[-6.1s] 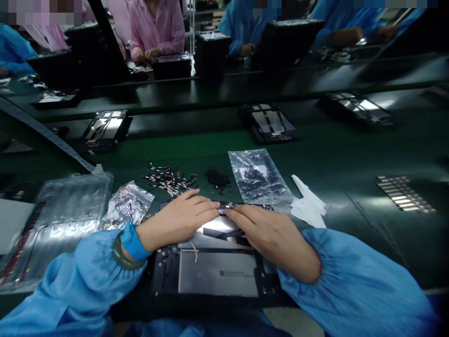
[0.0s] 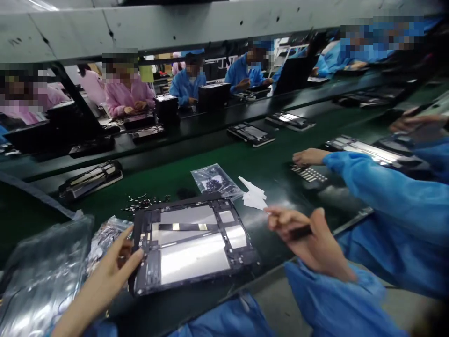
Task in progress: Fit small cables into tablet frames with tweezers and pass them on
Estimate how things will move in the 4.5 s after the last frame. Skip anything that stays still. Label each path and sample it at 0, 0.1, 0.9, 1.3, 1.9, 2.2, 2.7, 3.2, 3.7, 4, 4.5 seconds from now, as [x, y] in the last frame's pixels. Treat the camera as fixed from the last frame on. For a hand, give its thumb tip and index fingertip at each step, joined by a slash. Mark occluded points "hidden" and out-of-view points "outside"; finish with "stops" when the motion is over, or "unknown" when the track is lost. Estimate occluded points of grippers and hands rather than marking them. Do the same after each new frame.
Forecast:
black tweezers: [300, 230] [275, 208] [248, 198] [250, 198] [248, 183] [199, 188] [186, 199] [185, 201] [185, 202] stops
black tablet frame with silver panels: [191, 243] [192, 243] [189, 257] [190, 257] [196, 255] stops
left hand: [139, 243]/[132, 225] [127, 220]/[111, 207] [144, 219]/[150, 216] [144, 211]/[146, 210] [156, 216]/[159, 207] [187, 228]/[184, 213] [175, 221]/[176, 225] [176, 223]/[177, 227] [180, 226]/[179, 227] [179, 229]/[180, 228] [178, 231]/[176, 231]
right hand: [316, 210]/[281, 230] [288, 196]/[267, 207] [236, 198]/[235, 196] [238, 197]/[239, 196] [230, 186]/[233, 188] [187, 196]/[191, 199] [178, 202]/[183, 205] [177, 204]/[182, 207] [178, 203]/[182, 208] [178, 205]/[183, 208] [177, 208]/[182, 211]

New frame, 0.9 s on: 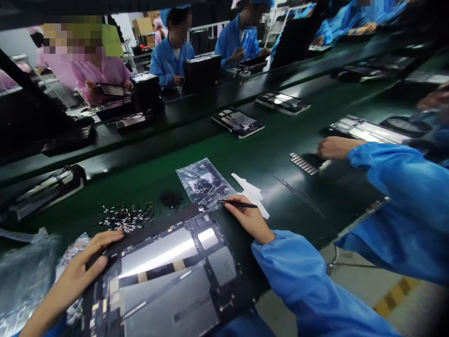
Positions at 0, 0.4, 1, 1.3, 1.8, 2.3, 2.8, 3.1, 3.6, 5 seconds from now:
black tweezers: [240, 203] [242, 204] [238, 199] [166, 223] [149, 237] [147, 240] [148, 241] [148, 243] [148, 245] hidden
left hand: [107, 252]/[120, 240] [105, 241]/[114, 234] [117, 253]/[123, 238] [152, 280]/[151, 252] [136, 269]/[139, 271] [138, 272]/[141, 273] [143, 277]/[144, 274] [138, 288]/[145, 277] [138, 289]/[139, 283] outside
right hand: [226, 204]/[226, 200] [229, 203]/[230, 199] [215, 204]/[220, 202] [143, 241]/[158, 233] [134, 247]/[148, 242] [134, 250]/[147, 244] [136, 247]/[147, 245] [135, 250]/[148, 246] [135, 252]/[148, 249] unknown

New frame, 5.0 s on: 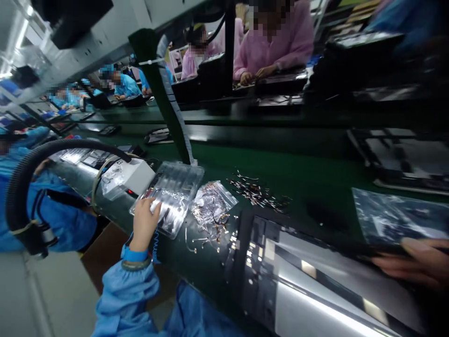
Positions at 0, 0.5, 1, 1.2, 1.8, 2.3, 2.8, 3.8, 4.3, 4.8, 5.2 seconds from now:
black tweezers: hidden hidden [315, 279] [275, 295] [312, 309] [319, 300] [349, 231] hidden [356, 285] [344, 282] [345, 282]
thin black flex cable: hidden [150, 197] [226, 218] [263, 223] [285, 243] [267, 222] [286, 235] [436, 283] hidden hidden hidden
left hand: [159, 204]/[155, 200] [156, 206]/[157, 207] [229, 226]/[229, 231] [272, 250]/[280, 252] [282, 251]/[289, 253] [282, 250]/[287, 247] [300, 271]/[301, 268] [167, 216]/[165, 215] unknown

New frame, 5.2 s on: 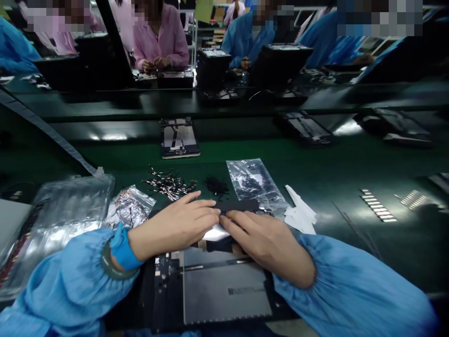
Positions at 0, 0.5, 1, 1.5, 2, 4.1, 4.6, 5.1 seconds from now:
black tweezers: [221, 244] [242, 252] [243, 250] [243, 250] [271, 254] [305, 253] [308, 252] [312, 261]
black tablet frame with silver panels: [221, 265] [221, 265] [221, 265] [221, 265] [225, 269] hidden [174, 194] [211, 266]
black foam sheet: hidden hidden hidden hidden [151, 298] [228, 268] [231, 266] [221, 309]
thin black flex cable: hidden [230, 224] [229, 223] [230, 222] [236, 223] hidden hidden [201, 212]
right hand: [235, 227]/[223, 219] [264, 233]/[241, 224] [261, 231]/[242, 223] [261, 232]/[241, 223] [280, 236]/[258, 225] [274, 257]/[268, 253] [279, 254]/[273, 256] [275, 257]/[255, 230]

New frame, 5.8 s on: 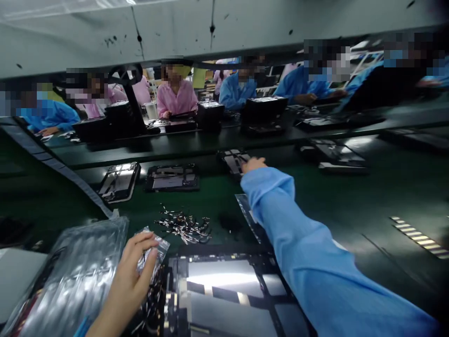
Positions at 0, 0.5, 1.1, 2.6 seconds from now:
black tweezers: hidden hidden [381, 252] [365, 258]
black tablet frame with silver panels: [235, 163] [231, 165] [228, 266] outside
left hand: [154, 255]/[158, 248] [170, 243]/[168, 233] [184, 259]/[180, 238] [209, 269]/[205, 250]
right hand: [231, 164]/[234, 162] [237, 163]/[234, 168] [341, 238]/[326, 249] [319, 250]/[319, 251]

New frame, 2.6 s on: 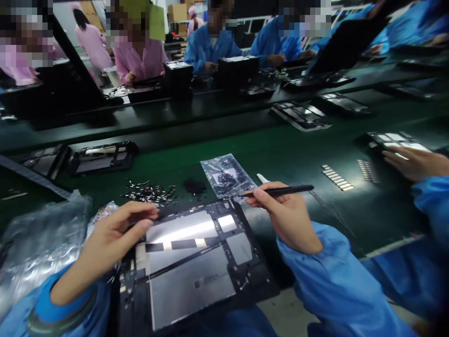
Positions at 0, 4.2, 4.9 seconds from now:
black tweezers: [281, 191] hidden [190, 233]
black tablet frame with silver panels: [191, 262] [177, 275] [177, 275]
thin black flex cable: hidden [41, 235] [150, 234]
left hand: [154, 222]/[155, 209] [58, 242]/[68, 244] [130, 236]/[145, 242]

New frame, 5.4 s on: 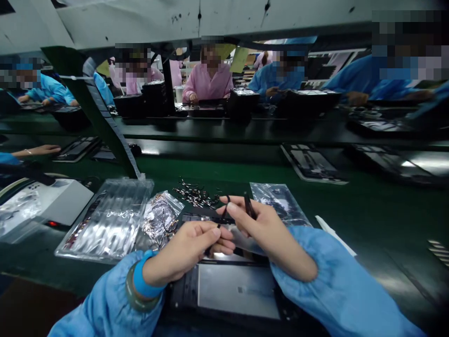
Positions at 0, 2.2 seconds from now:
black tweezers: [249, 207] [238, 248]
left hand: [227, 228]/[232, 238] [178, 226]/[188, 214]
right hand: [226, 205]/[221, 207] [249, 234]/[239, 228]

